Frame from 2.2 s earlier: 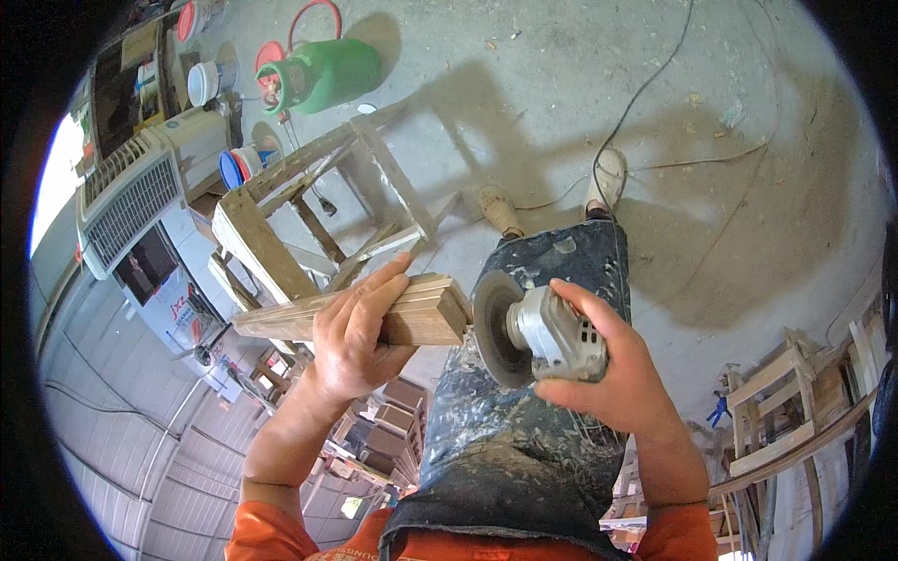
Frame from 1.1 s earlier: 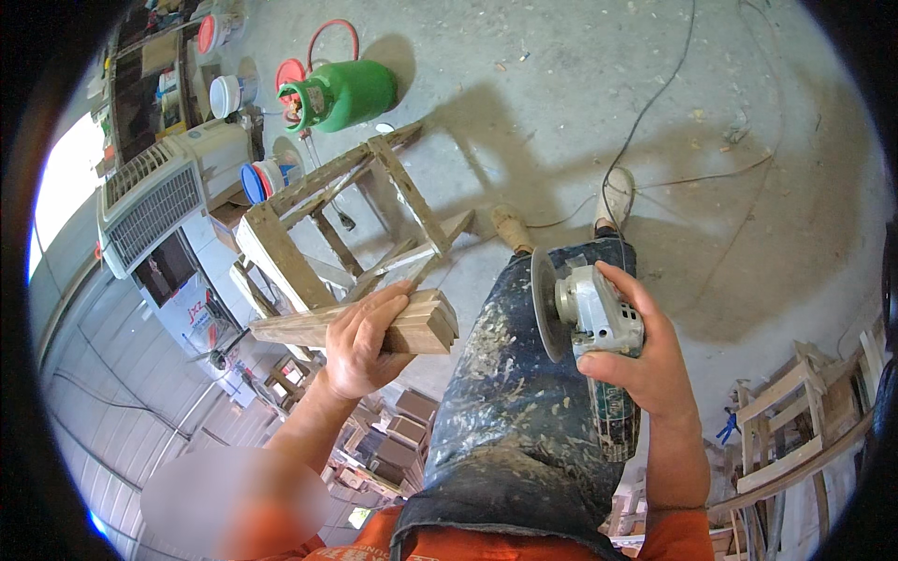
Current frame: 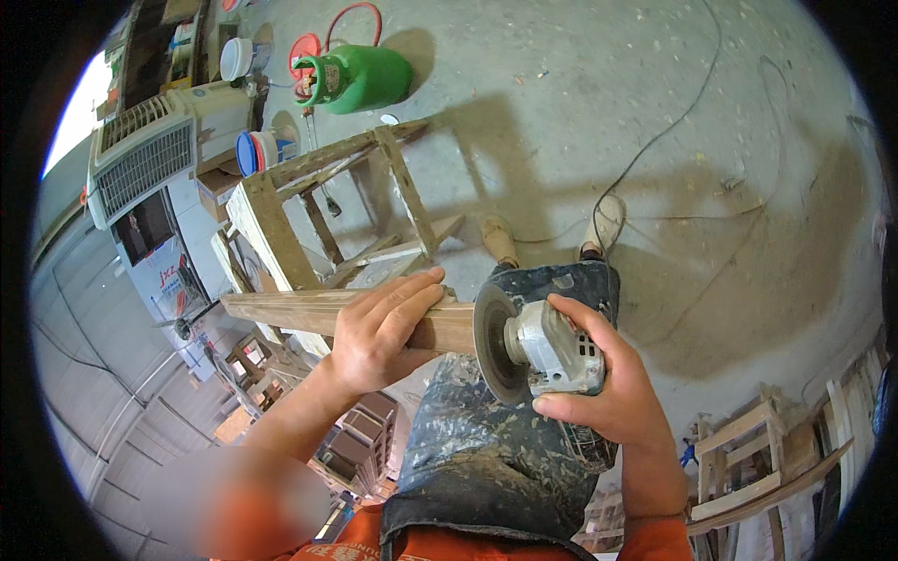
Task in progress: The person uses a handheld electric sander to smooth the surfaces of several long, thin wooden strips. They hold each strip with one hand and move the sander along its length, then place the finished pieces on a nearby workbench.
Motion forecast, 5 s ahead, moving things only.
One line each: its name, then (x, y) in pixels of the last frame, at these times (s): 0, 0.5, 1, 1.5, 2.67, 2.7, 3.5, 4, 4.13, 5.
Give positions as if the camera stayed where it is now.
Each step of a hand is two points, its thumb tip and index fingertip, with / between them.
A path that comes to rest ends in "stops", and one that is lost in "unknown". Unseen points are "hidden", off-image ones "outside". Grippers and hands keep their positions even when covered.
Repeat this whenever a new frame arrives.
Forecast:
teal and silver handheld disc sander: (564, 365) (561, 380) (570, 374) (565, 378) (677, 426) (682, 431) outside outside outside (565, 559)
bundle of long thin wooden strips: (348, 316) (356, 315) (353, 319) (356, 317) (314, 312) (319, 312) (316, 310) (348, 312) (355, 306) (111, 444)
left hand: (435, 335)/(436, 287) (429, 336)/(433, 283) (456, 354)/(441, 279) (452, 353)/(441, 274) (341, 342)/(298, 288) (326, 342)/(284, 293) (299, 325)/(300, 310) (311, 352)/(318, 314) (309, 349)/(324, 311) (183, 522)/(194, 466)
right hand: (539, 409)/(552, 301) (536, 419)/(556, 323) (541, 413)/(560, 309) (537, 416)/(558, 320) (685, 392)/(712, 335) (696, 398)/(724, 343) outside/(687, 556) outside outside outside/(640, 549)

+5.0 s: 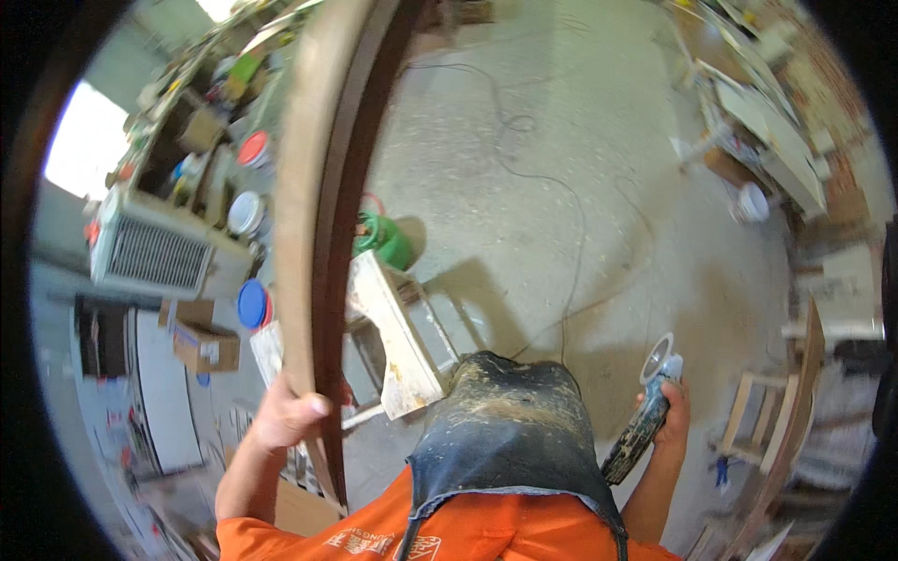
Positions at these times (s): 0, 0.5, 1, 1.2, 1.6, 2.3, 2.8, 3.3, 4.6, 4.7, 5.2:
teal and silver handheld disc sander: (644, 417) (669, 364) (665, 343) (670, 337) (660, 329) (656, 312) (652, 312) (641, 318) (588, 262) (580, 252) (550, 232)
bundle of long thin wooden strips: (314, 266) (262, 545) (328, 432) (355, 395) (369, 360) (402, 368) (403, 361) (381, 344) (417, 301) (423, 292) (439, 271)
right hand: (664, 386)/(668, 363) (675, 334)/(671, 316) (670, 317)/(666, 309) (672, 312)/(666, 310) (665, 298)/(655, 307) (655, 285)/(652, 285) (652, 282)/(646, 286) (647, 287)/(637, 289) (574, 241)/(567, 234) (562, 234)/(552, 229) (530, 223)/(515, 220)

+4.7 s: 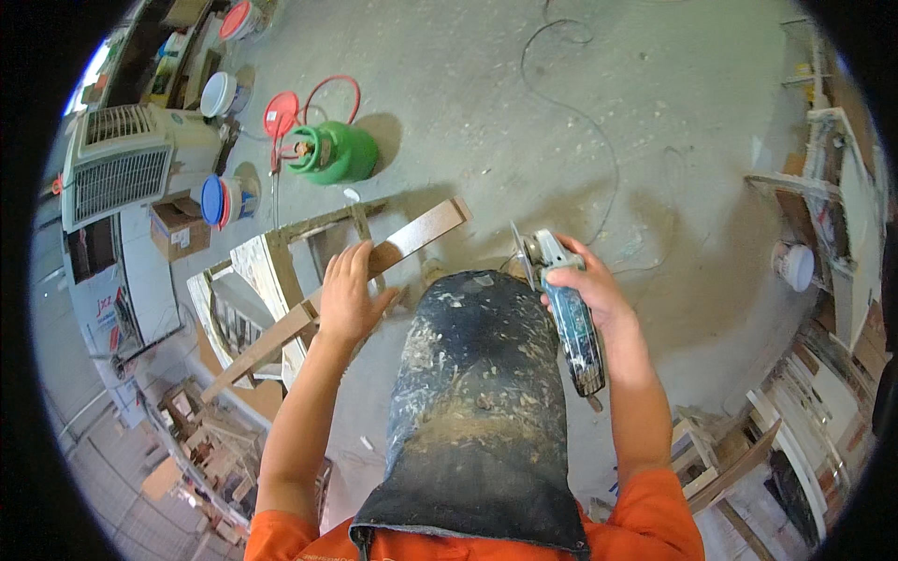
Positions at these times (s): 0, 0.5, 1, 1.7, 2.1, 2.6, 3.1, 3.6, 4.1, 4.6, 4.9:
teal and silver handheld disc sander: (567, 309) (536, 260) (539, 272) (536, 252) (538, 252) (545, 266) (536, 259) (543, 272) (542, 281) (593, 331) (603, 338)
bundle of long thin wooden strips: (331, 297) (352, 279) (357, 276) (355, 274) (358, 272) (363, 269) (361, 272) (364, 273) (351, 280) (342, 321) (364, 316)
left hand: (389, 290)/(368, 244) (412, 264)/(398, 232) (410, 265)/(397, 230) (419, 264)/(407, 220) (427, 261)/(416, 217) (425, 260)/(415, 215) (422, 262)/(413, 221) (423, 265)/(415, 223) (429, 271)/(410, 217) (281, 376)/(256, 342) (275, 363)/(268, 348)
right hand: (550, 277)/(548, 241) (507, 241)/(497, 208) (513, 264)/(507, 220) (516, 236)/(502, 202) (519, 237)/(504, 205) (525, 261)/(514, 216) (515, 243)/(501, 210) (521, 250)/(515, 223) (524, 255)/(527, 226) (588, 294)/(592, 278) (599, 302)/(603, 285)

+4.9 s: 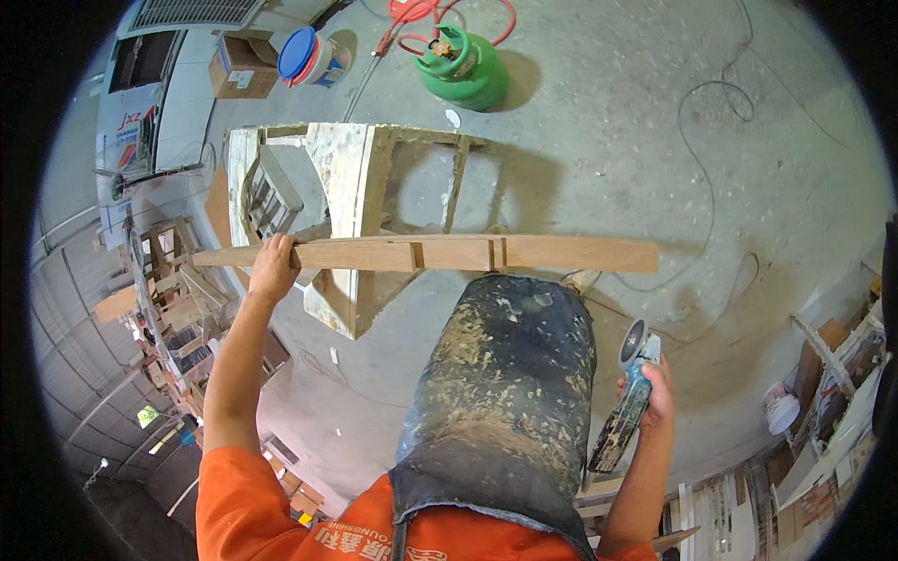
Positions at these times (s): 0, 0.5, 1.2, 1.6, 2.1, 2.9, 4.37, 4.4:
teal and silver handheld disc sander: (629, 396) (636, 394) (654, 349) (664, 333) (655, 340) (663, 340) (659, 386) (658, 385)
bundle of long thin wooden strips: (414, 254) (425, 251) (434, 235) (426, 238) (429, 239) (434, 239) (416, 241) (418, 240)
left hand: (294, 261)/(293, 242) (308, 259)/(310, 240) (344, 255)/(345, 226) (338, 256)/(341, 226) (335, 257)/(338, 224) (347, 258)/(357, 221) (320, 261)/(317, 234) (323, 262)/(321, 232)
right hand: (646, 366)/(651, 348) (652, 363)/(660, 344) (666, 330)/(664, 288) (669, 321)/(656, 263) (651, 333)/(648, 272) (671, 323)/(660, 273) (678, 365)/(685, 327) (678, 365)/(685, 327)

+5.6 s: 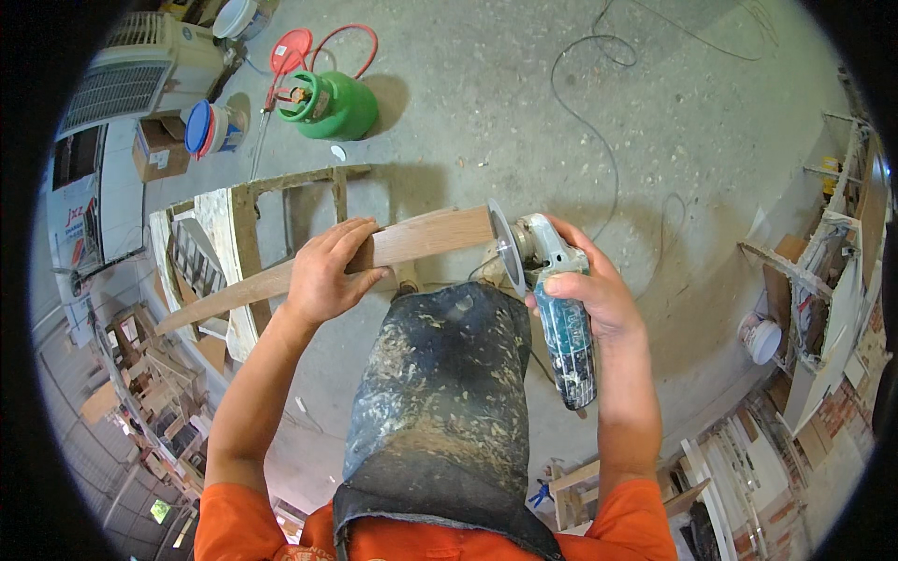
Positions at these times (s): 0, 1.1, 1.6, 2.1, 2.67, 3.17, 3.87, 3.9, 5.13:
teal and silver handheld disc sander: (560, 306) (566, 326) (562, 314) (556, 311) (603, 391) (528, 455) (409, 494) (406, 496) (356, 494)
bundle of long thin wooden strips: (330, 261) (312, 267) (321, 263) (322, 261) (319, 273) (338, 260) (314, 226) (315, 223) (317, 170)
left hand: (383, 273)/(373, 223) (342, 281)/(335, 231) (347, 276)/(341, 232) (344, 273)/(342, 230) (308, 315)/(278, 260) (263, 321)/(258, 302) (233, 288)/(228, 270) (230, 286)/(225, 267) (197, 325)/(202, 307)
right hand: (552, 282)/(534, 222) (565, 308)/(555, 254) (558, 294)/(546, 238) (548, 298)/(530, 235) (615, 356)/(608, 340) (543, 444)/(532, 429) (432, 496)/(433, 477) (427, 499)/(429, 480) (366, 500)/(380, 485)

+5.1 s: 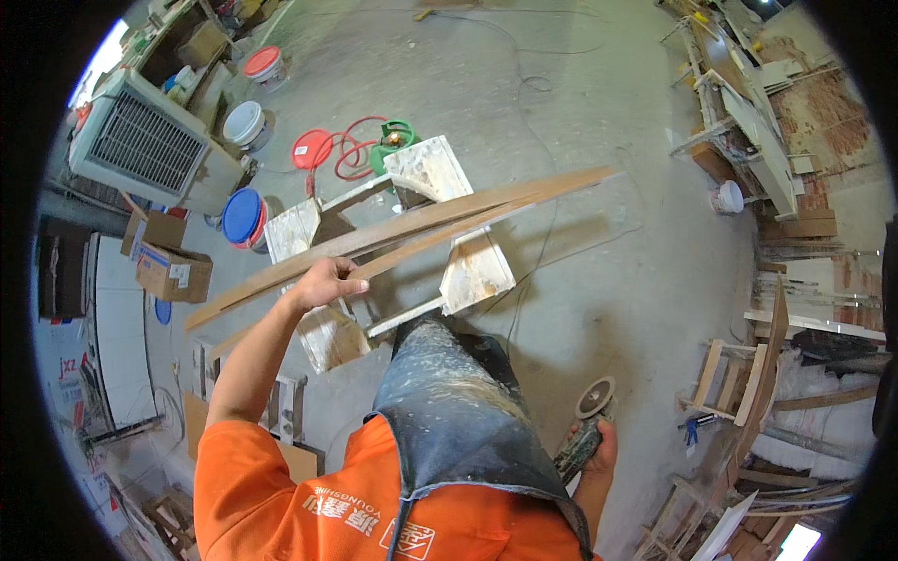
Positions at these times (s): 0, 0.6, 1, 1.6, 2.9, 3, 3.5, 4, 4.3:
teal and silver handheld disc sander: (582, 438) (581, 438) (543, 444) (403, 454) (296, 394) (304, 390) (385, 368) (390, 372) (294, 381)
single long thin wooden strip: (368, 271) (391, 308) (376, 317) (335, 335) (301, 347) (304, 345) (319, 343) (323, 337) (307, 338)
left hand: (364, 289)/(359, 281) (382, 327)/(367, 317) (384, 327)/(373, 299) (268, 374)/(269, 359) (286, 378)/(280, 365) (287, 378)/(278, 366) (286, 379)/(281, 366) stops
right hand: (599, 422)/(596, 407) (601, 419)/(583, 410) (567, 423)/(537, 424) (406, 443)/(406, 436) (296, 418)/(301, 378) (303, 414)/(310, 376) (372, 375)/(397, 345) (375, 376)/(406, 350) (297, 406)/(296, 363)

